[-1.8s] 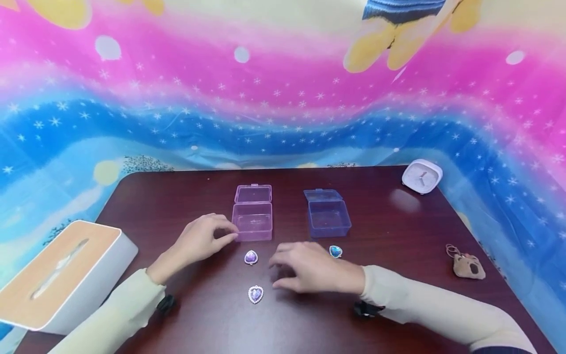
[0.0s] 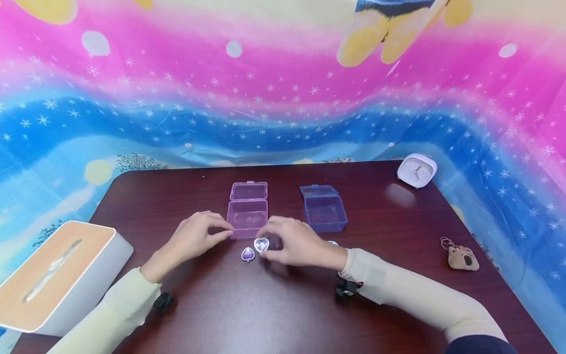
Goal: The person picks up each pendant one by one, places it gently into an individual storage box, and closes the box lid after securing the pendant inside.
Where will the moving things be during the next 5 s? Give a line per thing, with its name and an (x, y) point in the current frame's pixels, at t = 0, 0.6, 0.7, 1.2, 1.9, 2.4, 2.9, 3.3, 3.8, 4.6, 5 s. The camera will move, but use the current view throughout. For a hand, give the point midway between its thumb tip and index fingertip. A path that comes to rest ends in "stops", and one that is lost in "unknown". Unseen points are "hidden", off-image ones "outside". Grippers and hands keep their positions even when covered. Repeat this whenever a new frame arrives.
purple heart pendant: (261, 245) (261, 212) (261, 209) (257, 212) (252, 215) (251, 218) stops
right hand: (255, 247) (256, 215) (255, 212) (251, 214) (246, 218) (245, 220) (245, 220) (245, 216) (245, 238) (242, 258) (242, 258)

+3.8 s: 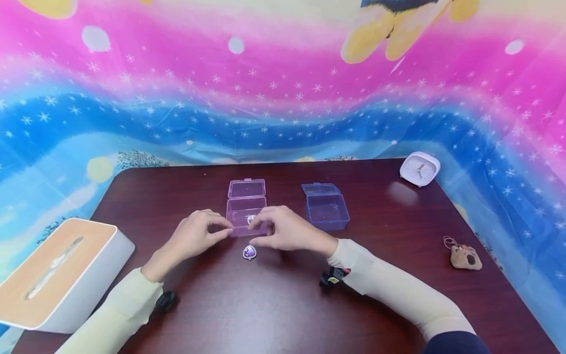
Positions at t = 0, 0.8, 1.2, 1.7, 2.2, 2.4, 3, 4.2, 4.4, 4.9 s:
purple heart pendant: (249, 253) (249, 252) (250, 253) (247, 254) (248, 235) (245, 224) (242, 215) (237, 216) stops
right hand: (247, 237) (244, 256) (244, 256) (240, 257) (240, 236) (238, 226) (236, 216) (230, 218) stops

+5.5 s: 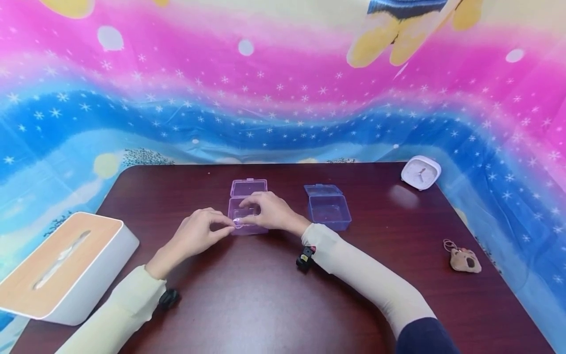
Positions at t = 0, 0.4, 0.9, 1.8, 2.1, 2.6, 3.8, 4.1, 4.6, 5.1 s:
blue heart pendant: (336, 245) (336, 245) (336, 245) (336, 245) (336, 245) (337, 245) (341, 229) (341, 217) (338, 210) (334, 206)
left hand: (230, 229) (232, 229) (281, 221) (315, 224) stops
right hand: (236, 215) (254, 211) (314, 227) (330, 246) (331, 248) (330, 247) (334, 232) (335, 220) (332, 212) (327, 208)

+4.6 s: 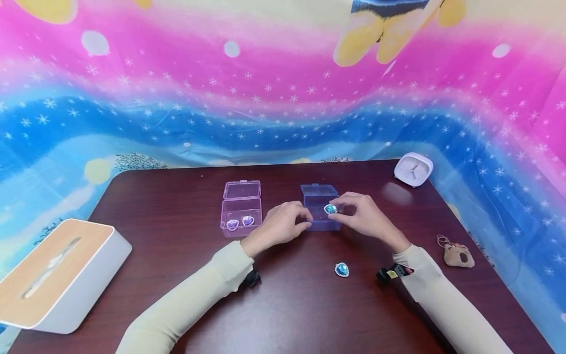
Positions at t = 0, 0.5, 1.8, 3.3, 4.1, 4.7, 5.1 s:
blue heart pendant: (330, 209) (326, 205) (314, 209) (315, 217) stops
blue heart pendant: (342, 269) (342, 269) (342, 269) (342, 269) (341, 269) (340, 266) (342, 239)
right hand: (324, 211) (320, 208) (308, 212) (334, 273) (333, 271) (334, 269) (334, 242)

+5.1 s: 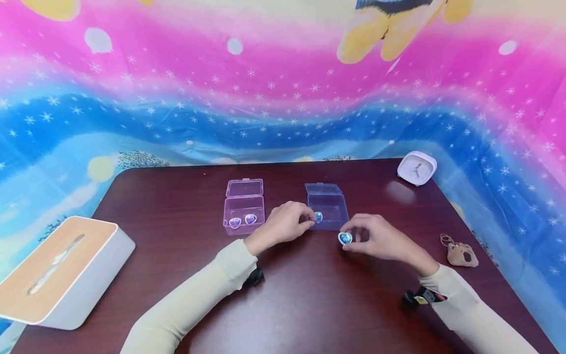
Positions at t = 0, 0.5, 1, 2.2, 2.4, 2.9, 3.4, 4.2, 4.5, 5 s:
blue heart pendant: (345, 238) (337, 213) (337, 206) (334, 209) (334, 210) (332, 210) (333, 215) stops
left hand: (311, 222) (311, 222) (311, 222) (311, 222) (311, 222) (311, 222) (311, 223) (308, 205) stops
right hand: (336, 241) (331, 217) (330, 210) (327, 212) (326, 213) (326, 213) (326, 212) (337, 190) stops

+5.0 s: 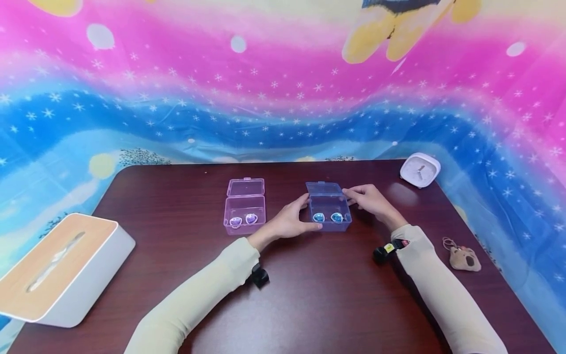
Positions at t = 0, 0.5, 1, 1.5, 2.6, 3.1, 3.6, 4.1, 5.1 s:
left hand: (313, 208) (314, 208) (315, 210) (313, 210) (314, 209) (316, 205) (315, 204) (313, 201) (225, 211)
right hand: (337, 192) (337, 190) (338, 185) (340, 180) (339, 208) (338, 208) (337, 207) (338, 206) (262, 188)

